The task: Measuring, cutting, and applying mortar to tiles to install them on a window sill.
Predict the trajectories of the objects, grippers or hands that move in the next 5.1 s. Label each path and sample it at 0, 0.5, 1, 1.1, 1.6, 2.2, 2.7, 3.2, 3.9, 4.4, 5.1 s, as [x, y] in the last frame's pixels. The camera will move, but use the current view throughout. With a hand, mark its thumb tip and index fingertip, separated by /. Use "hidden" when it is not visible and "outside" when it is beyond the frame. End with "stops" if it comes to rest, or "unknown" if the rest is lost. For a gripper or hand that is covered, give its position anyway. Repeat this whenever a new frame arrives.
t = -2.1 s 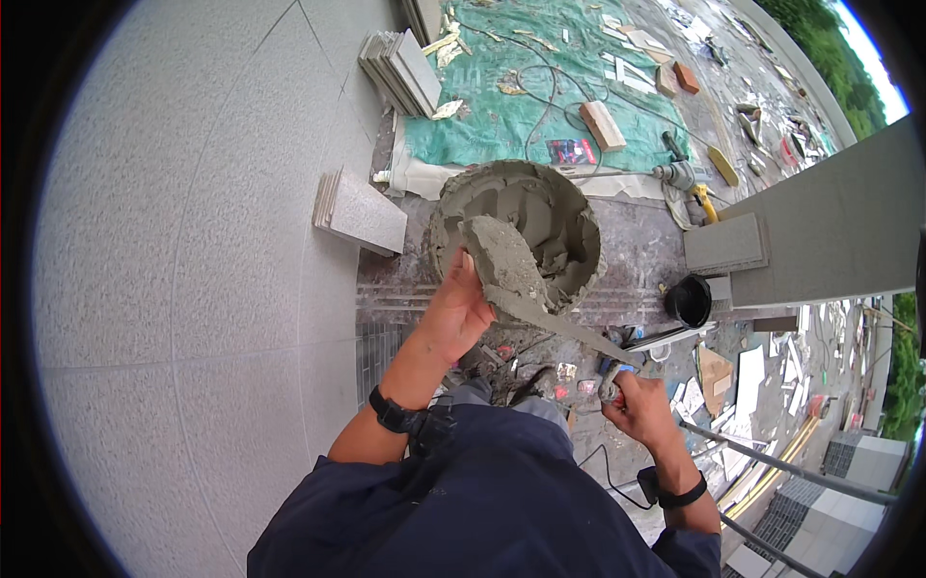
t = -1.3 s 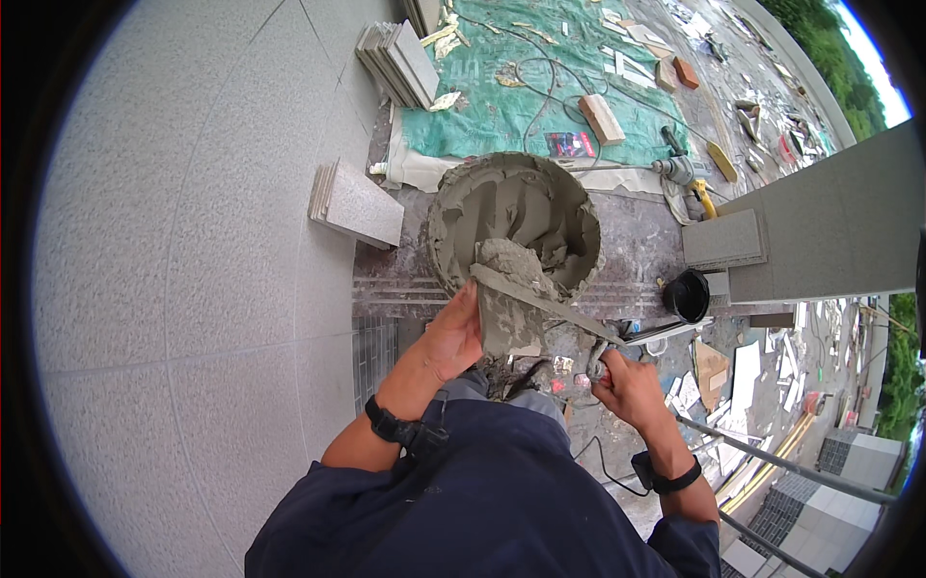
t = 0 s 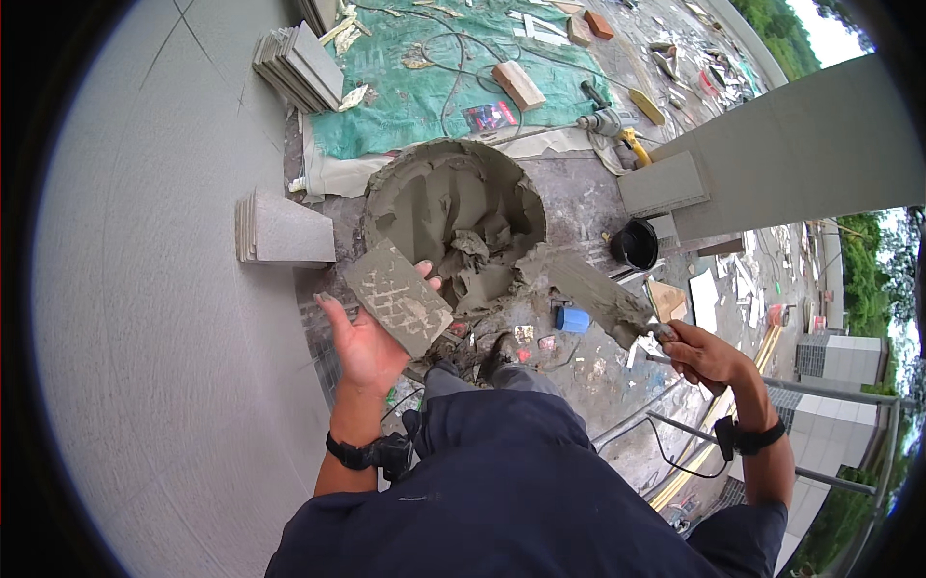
small gray tile: [399, 298] [445, 289] [723, 335] [753, 330] [783, 358] [805, 316] [797, 308] [786, 291] [780, 245] [761, 286] [752, 320]
metal trowel: [615, 308] [544, 265] [544, 265] [544, 265] hidden hidden hidden hidden hidden hidden hidden
left hand: [316, 296]/[401, 253] [391, 273]/[422, 231] [743, 313]/[744, 283] [767, 307]/[768, 295] [781, 332]/[782, 346] [770, 314]/[765, 319] [788, 323]/[792, 301] [786, 301]/[783, 286] [782, 255]/[776, 241] [767, 293]/[759, 286] [759, 319]/[750, 323]
right hand: [666, 349]/[672, 352] [601, 300]/[586, 272] [725, 365]/[732, 351] [751, 367]/[761, 357] [783, 378]/[793, 379] [803, 327]/[807, 326] [803, 314]/[802, 317] [800, 300]/[800, 301] [800, 304]/[801, 306] [751, 251]/[749, 252] [729, 261]/[728, 256]

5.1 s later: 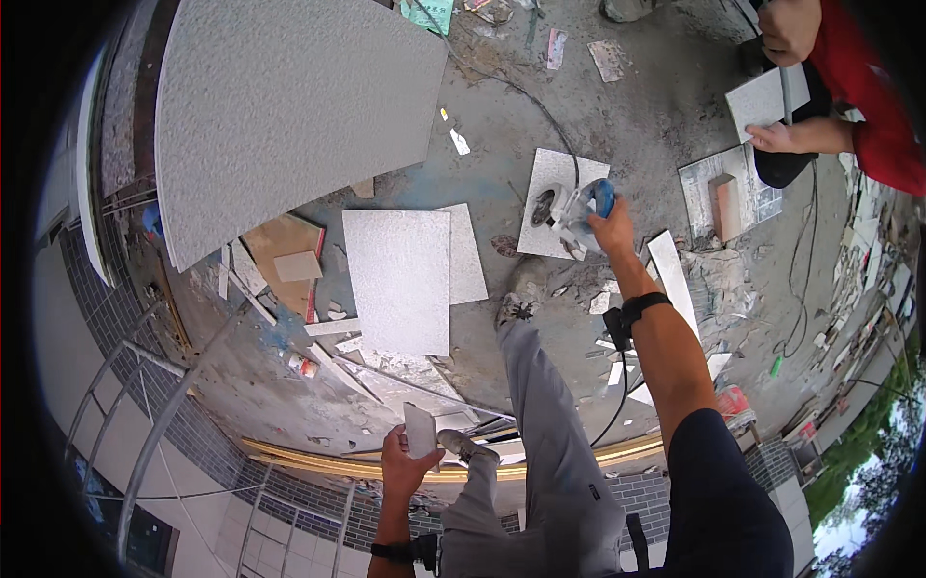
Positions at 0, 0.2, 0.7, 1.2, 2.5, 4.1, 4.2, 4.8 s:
small gray tile: [420, 431] [442, 419] [408, 438] [408, 455] [428, 459] stops
blue-handled electric tile cutter: [573, 211] [570, 242] [501, 429] [426, 493] hidden [433, 499] stops
left hand: [441, 454]/[405, 431] [461, 441]/[427, 415] [430, 458]/[387, 439] [429, 466]/[389, 460] [449, 469]/[409, 464] stops
right hand: [590, 213]/[614, 200] [582, 232]/[596, 225] [557, 435]/[552, 408] [455, 496]/[455, 481] unknown

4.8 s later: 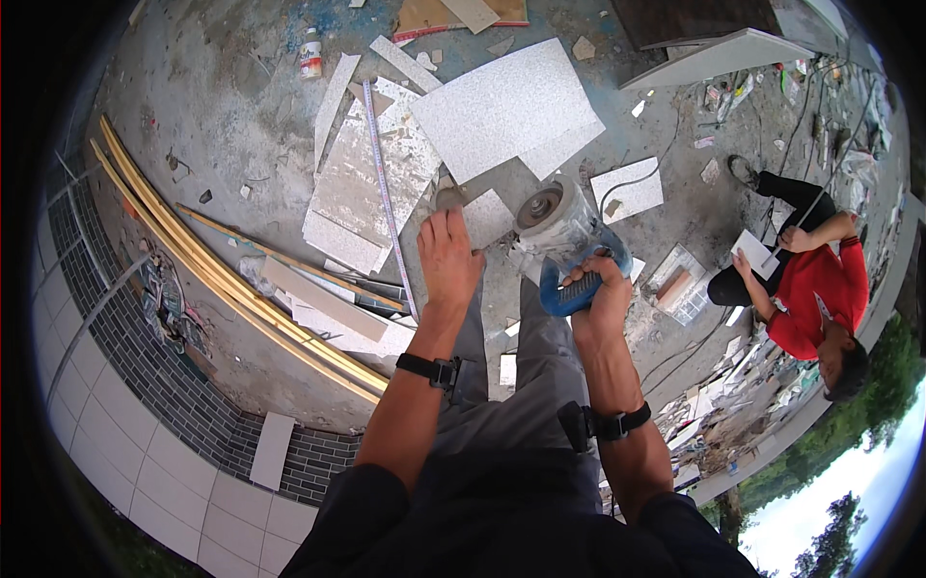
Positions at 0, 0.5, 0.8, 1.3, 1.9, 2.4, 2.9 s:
left hand: [477, 252]/[459, 207] [476, 252]/[460, 208] [478, 254]/[462, 208] [490, 244]/[454, 207] [519, 242]/[465, 222] stops
right hand: [592, 260]/[595, 253] [592, 263]/[594, 256] [592, 263]/[596, 256] [607, 267]/[612, 262] [599, 263]/[603, 261] stops

